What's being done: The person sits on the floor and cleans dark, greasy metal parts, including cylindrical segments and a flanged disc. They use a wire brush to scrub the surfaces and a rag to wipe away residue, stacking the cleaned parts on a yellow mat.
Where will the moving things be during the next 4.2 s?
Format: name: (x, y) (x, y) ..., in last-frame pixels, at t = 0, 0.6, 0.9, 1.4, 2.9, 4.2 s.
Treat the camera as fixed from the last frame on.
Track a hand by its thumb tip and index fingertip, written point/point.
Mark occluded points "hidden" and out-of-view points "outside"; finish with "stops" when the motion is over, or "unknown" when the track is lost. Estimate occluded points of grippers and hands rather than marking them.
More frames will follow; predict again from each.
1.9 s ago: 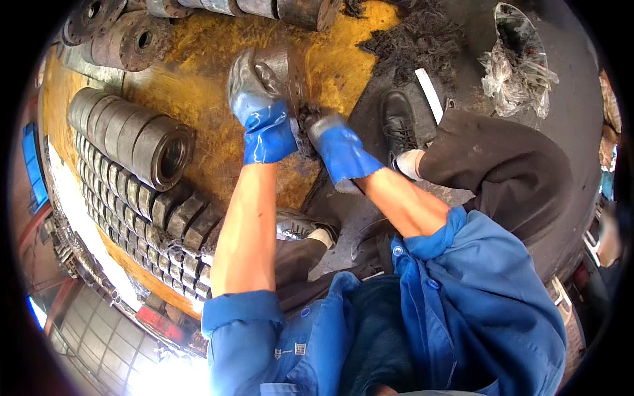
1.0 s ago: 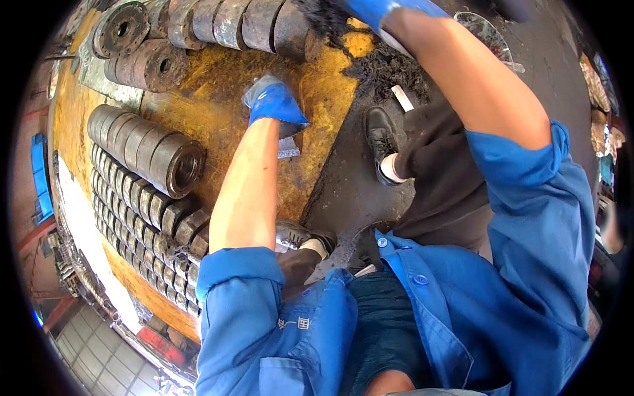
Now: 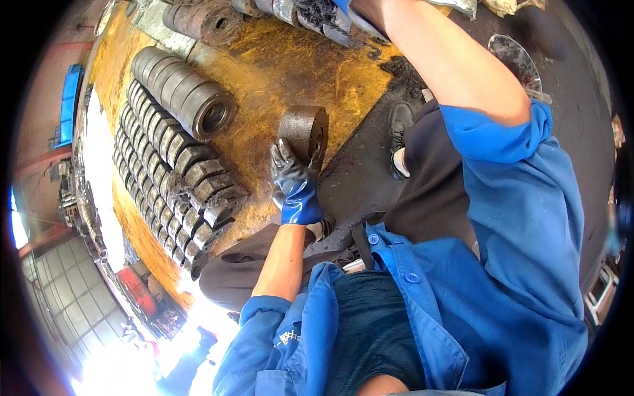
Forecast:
dark polished metal cylinder: (303, 134) (304, 111) (301, 125) (311, 120) (308, 141) (293, 161)
black stringy rag wad: (317, 13) (291, 38) (305, 33) (329, 52) (323, 95) (305, 128)
left hand: (319, 152)/(282, 139) (315, 124)/(284, 105) (320, 135)/(294, 116) (307, 132)/(293, 141) (275, 167)/(284, 158) (261, 179)/(258, 180)
right hand: outside outside/(281, 2) (298, 17)/(305, 9) (336, 37)/(330, 27) (323, 98)/(327, 94) (307, 134)/(311, 124)

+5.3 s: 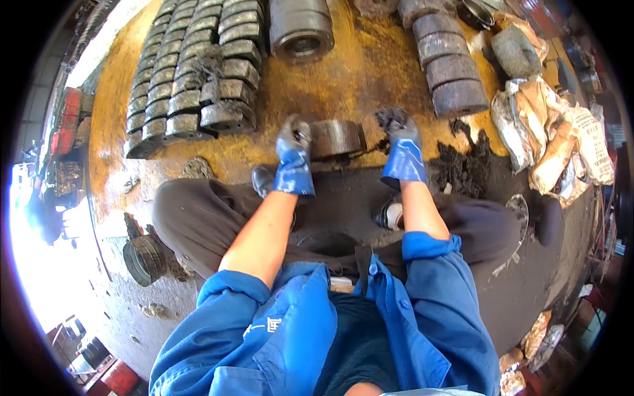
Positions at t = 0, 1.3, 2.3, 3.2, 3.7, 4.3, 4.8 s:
dark polished metal cylinder: (335, 139) (330, 138) (322, 135) (325, 109) (318, 86) (324, 91) (328, 111)
left hand: (302, 124)/(297, 116) (326, 158)/(311, 121) (305, 159)/(316, 153) (300, 102)/(299, 110) (306, 132)/(300, 139) (287, 110)/(281, 113) (345, 83)/(347, 79)
right hand: (395, 120)/(395, 113) (356, 128)/(363, 124) (325, 171)/(328, 159) (329, 96)/(330, 99) (330, 64)/(334, 72) (339, 87)/(337, 85) (348, 110)/(344, 101)

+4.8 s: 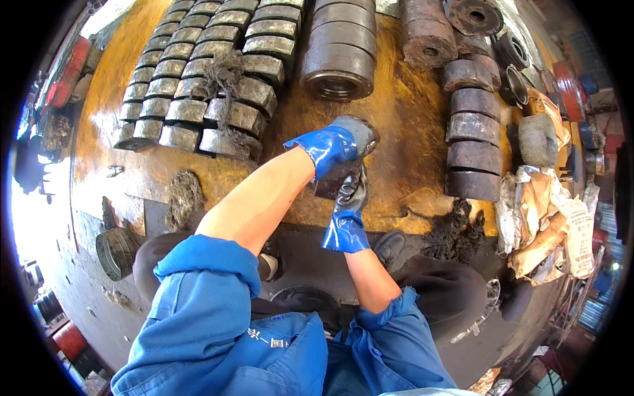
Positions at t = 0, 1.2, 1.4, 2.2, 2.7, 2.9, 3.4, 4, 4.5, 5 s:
dark polished metal cylinder: (340, 170) (336, 134) (345, 136) (337, 123) (336, 129) (330, 122) (334, 101) stops
left hand: (368, 149)/(370, 143) (324, 182)/(321, 183) (351, 175)/(345, 170) (302, 142)/(289, 131) (326, 147)/(314, 133) (310, 131)/(302, 123) (322, 113)/(317, 106) (284, 23)/(298, 38) (228, 40)/(249, 50) (238, 31)/(257, 38)
right hand: (360, 173)/(358, 161) (390, 115)/(382, 111) (375, 101)/(369, 97) (383, 132)/(377, 132) (363, 138)/(364, 133) (359, 136)/(363, 128) (365, 114)/(361, 113) (460, 163)/(451, 167) (526, 216)/(525, 217) (481, 239)/(488, 238)

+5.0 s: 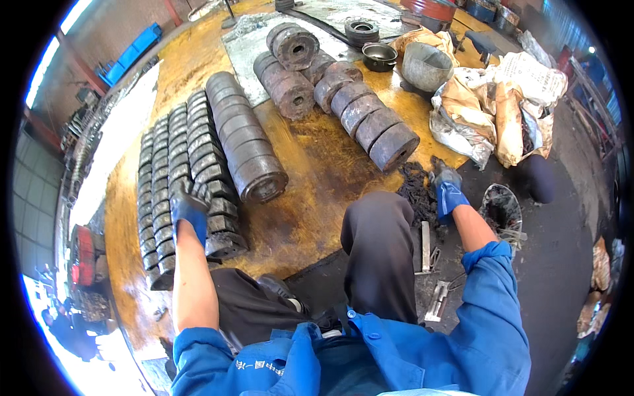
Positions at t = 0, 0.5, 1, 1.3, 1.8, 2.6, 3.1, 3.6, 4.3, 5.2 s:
left hand: (178, 180)/(191, 178) (250, 155)/(240, 149) (269, 173)/(266, 160) (269, 172)/(265, 160) (269, 172)/(266, 160) (272, 172)/(268, 162) stops
right hand: (431, 173)/(439, 166) (379, 136)/(389, 123) (367, 138)/(378, 122) (369, 137)/(378, 123) (368, 136)/(379, 122) (385, 121)/(397, 111) (378, 127)/(389, 116) (373, 129)/(383, 119) stops

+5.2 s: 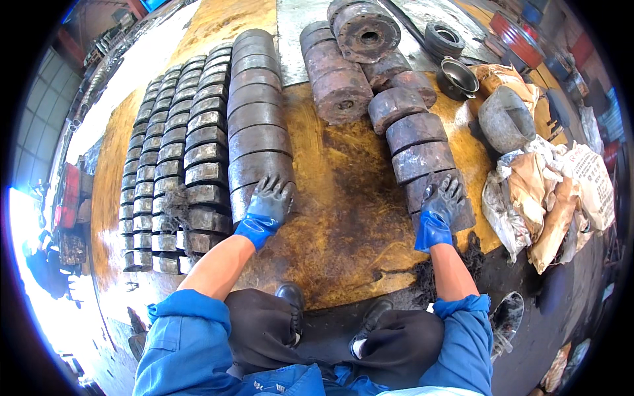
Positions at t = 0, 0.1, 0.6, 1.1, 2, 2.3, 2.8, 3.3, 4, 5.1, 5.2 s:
rusty metal cylinder: (444, 216) (444, 216) (444, 216) (444, 216) (452, 216) (459, 216) (489, 210) (489, 210) (465, 220) (474, 215) (473, 217)
rusty metal cylinder: (431, 189) (431, 189) (431, 189) (431, 189) (440, 188) (454, 185) (475, 179) (475, 179) (463, 186) stops
rusty metal cylinder with pale patches: (423, 161) (423, 161) (423, 161) (423, 161) (423, 161) (423, 161) (434, 158) (438, 161) (489, 149) stops
rusty metal cylinder: (415, 132) (415, 132) (415, 132) (415, 132) (415, 132) (415, 132) (419, 129) (424, 133) (479, 135) stops
left hand: (290, 199)/(288, 186) (288, 199)/(287, 186) (289, 198)/(287, 187) (284, 200)/(281, 188) (278, 199)/(276, 187) (283, 200)/(282, 187) (281, 202)/(280, 189) (284, 205)/(285, 190) (280, 206)/(282, 191) (318, 192)/(319, 174) (330, 186)/(331, 167)
right hand: (432, 188)/(449, 177) (432, 187)/(448, 176) (432, 188)/(449, 177) (429, 185)/(446, 176) (435, 184)/(442, 167) (472, 172)/(484, 161) (394, 146)/(389, 131) (450, 136)/(452, 129) (478, 196)/(485, 195) (471, 194)/(484, 187) (472, 195)/(485, 187)

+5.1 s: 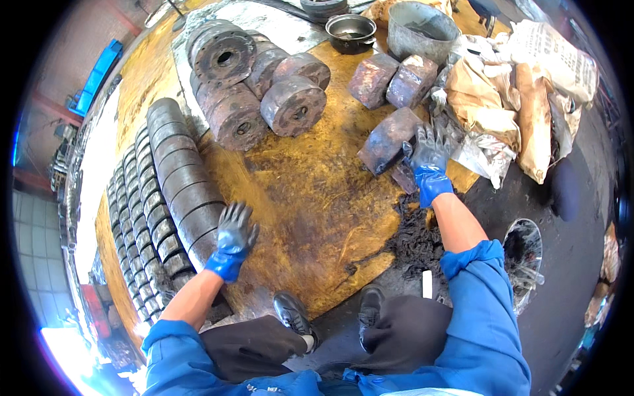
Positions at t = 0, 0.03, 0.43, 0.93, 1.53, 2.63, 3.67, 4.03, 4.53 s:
rusty metal cylinder: (373, 80) (373, 80) (373, 80) (373, 80) (373, 80) (357, 90) (359, 73) (355, 64) (355, 64)
rusty metal cylinder: (293, 105) (293, 105) (291, 106) (298, 101) (339, 65) (374, 47) stops
left hand: (251, 223)/(244, 207) (258, 212)/(250, 195) (283, 115)/(268, 98) (293, 106)/(277, 91) (335, 81)/(323, 63) (351, 92)/(341, 75) (379, 91)/(363, 73) (226, 102)/(217, 94) (207, 124)/(216, 128)
right hand: (408, 143)/(421, 126) (409, 143)/(422, 126) (416, 136)/(424, 121) (410, 151)/(418, 131) (416, 145)/(423, 126) (407, 150)/(417, 130) (415, 142)/(423, 123) stops

